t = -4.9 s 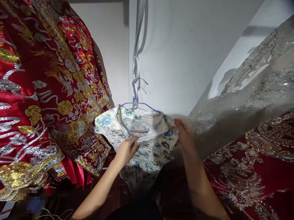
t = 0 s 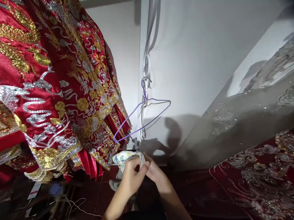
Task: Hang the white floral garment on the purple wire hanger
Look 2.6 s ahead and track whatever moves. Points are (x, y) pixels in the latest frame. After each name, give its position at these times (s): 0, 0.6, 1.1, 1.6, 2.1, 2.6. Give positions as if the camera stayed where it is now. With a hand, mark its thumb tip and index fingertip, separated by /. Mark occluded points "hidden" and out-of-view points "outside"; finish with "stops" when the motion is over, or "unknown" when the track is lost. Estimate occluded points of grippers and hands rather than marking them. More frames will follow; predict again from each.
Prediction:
white floral garment: (125, 166) (142, 186) (155, 173) (140, 157) (136, 148) (140, 148)
purple wire hanger: (144, 112) (144, 112) (144, 112) (144, 112) (150, 113) (151, 113)
left hand: (147, 162)/(143, 172) (137, 152)/(145, 152) (141, 180)/(139, 177) (119, 166)/(122, 164) (113, 137)/(119, 133) (124, 121)/(129, 114)
right hand: (142, 156)/(137, 156) (134, 172)/(130, 170) (167, 174)/(169, 180) (151, 127)/(149, 128) (156, 127)/(161, 132) (161, 130)/(159, 130)

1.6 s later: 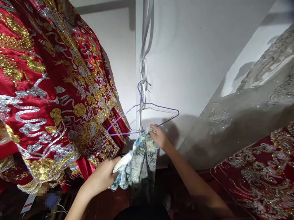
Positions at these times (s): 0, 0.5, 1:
white floral garment: (140, 162) (136, 153) (139, 153)
purple wire hanger: (144, 116) (148, 116) (150, 117)
left hand: (119, 173)/(122, 170) (112, 143)/(118, 138) (122, 126)/(127, 118)
right hand: (150, 131)/(148, 131) (155, 130)/(160, 135) (160, 133)/(158, 133)

